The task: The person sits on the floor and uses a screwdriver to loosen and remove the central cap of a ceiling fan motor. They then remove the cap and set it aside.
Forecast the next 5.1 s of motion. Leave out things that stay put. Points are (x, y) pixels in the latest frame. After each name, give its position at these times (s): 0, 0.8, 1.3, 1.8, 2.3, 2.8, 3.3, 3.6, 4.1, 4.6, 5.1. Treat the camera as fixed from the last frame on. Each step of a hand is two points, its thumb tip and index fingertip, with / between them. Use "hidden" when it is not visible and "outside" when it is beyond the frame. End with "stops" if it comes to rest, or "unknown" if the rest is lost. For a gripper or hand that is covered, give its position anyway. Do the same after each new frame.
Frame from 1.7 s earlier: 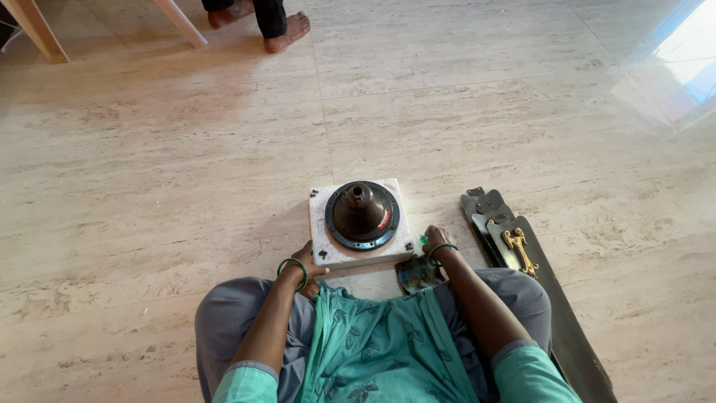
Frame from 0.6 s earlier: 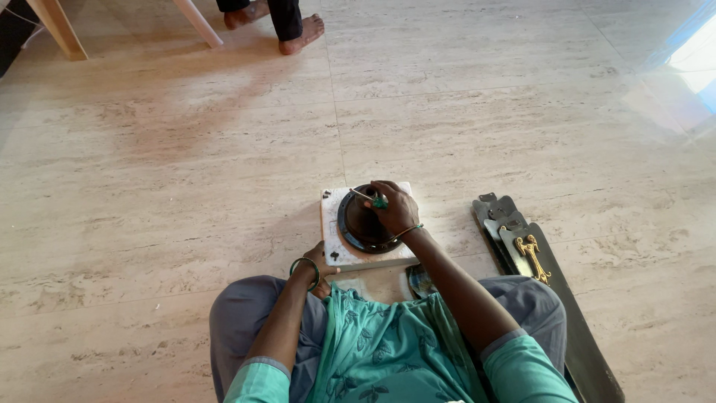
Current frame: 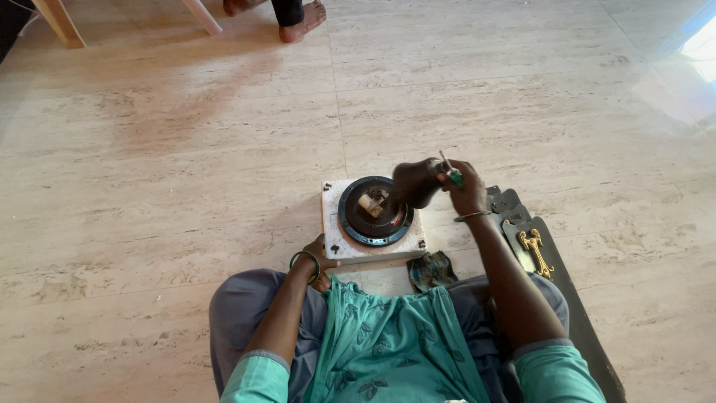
green-handled screwdriver: (452, 171) (470, 197) (474, 194) (380, 244) (371, 241) (405, 199) (388, 181) (388, 183) (390, 184) (379, 199) (392, 192)
dark brown conical fan cap: (417, 182) (455, 211) stops
right hand: (437, 177)/(446, 164) (464, 203)/(471, 191) (465, 197)/(476, 184) (383, 239)/(374, 226) (382, 234)/(373, 227) (394, 197)/(400, 189) (381, 188)/(386, 181) (381, 188)/(386, 180) (382, 189)/(386, 180) (381, 202)/(372, 183) (389, 198)/(389, 187)

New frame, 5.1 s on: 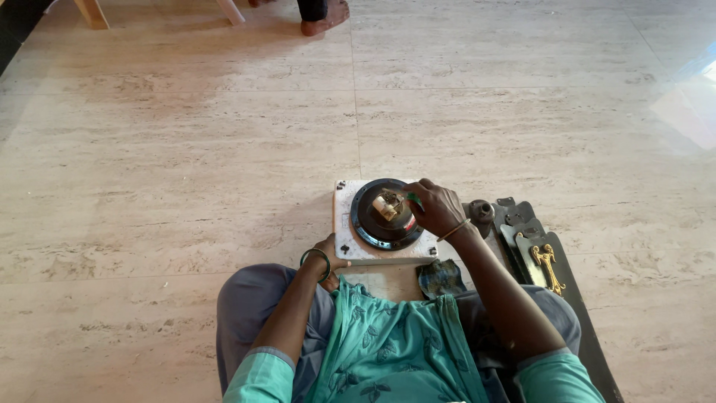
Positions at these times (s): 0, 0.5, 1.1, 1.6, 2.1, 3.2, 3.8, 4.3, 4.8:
green-handled screwdriver: (411, 197) (407, 206) (409, 214) (412, 217) (379, 192) (468, 224) (457, 226) (467, 249) (466, 254)
right hand: (407, 202)/(407, 191) (406, 210)/(409, 203) (403, 216)/(407, 208) (406, 220)/(415, 207) (385, 193)/(383, 185) (469, 230)/(475, 221) (459, 237)/(463, 228) (471, 266)/(481, 260) (439, 274)/(438, 250)

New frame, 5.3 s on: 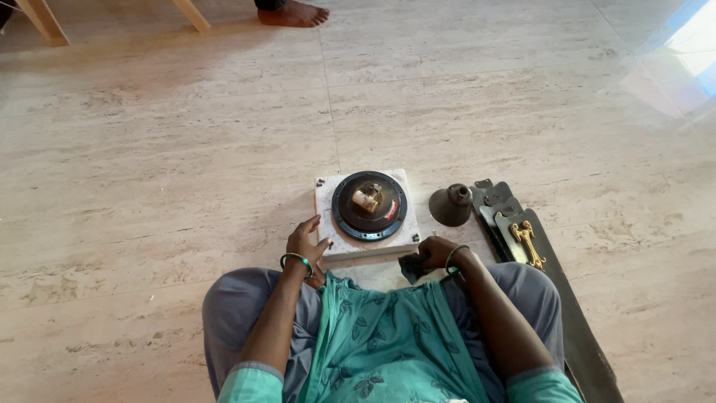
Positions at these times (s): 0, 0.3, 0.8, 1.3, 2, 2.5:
dark checked cloth: (414, 265) (377, 246) (377, 270) (388, 257) (380, 261) (377, 251)
left hand: (330, 242)/(317, 216) (367, 261)/(369, 245) (368, 262)/(366, 239) (371, 255)/(372, 253) (370, 274)/(371, 258) (363, 256)/(361, 250)
right hand: (420, 267)/(423, 257) (385, 254)/(387, 228) (381, 273)/(382, 244) (396, 258)/(397, 237) (382, 273)/(383, 256) (373, 258)/(375, 239)

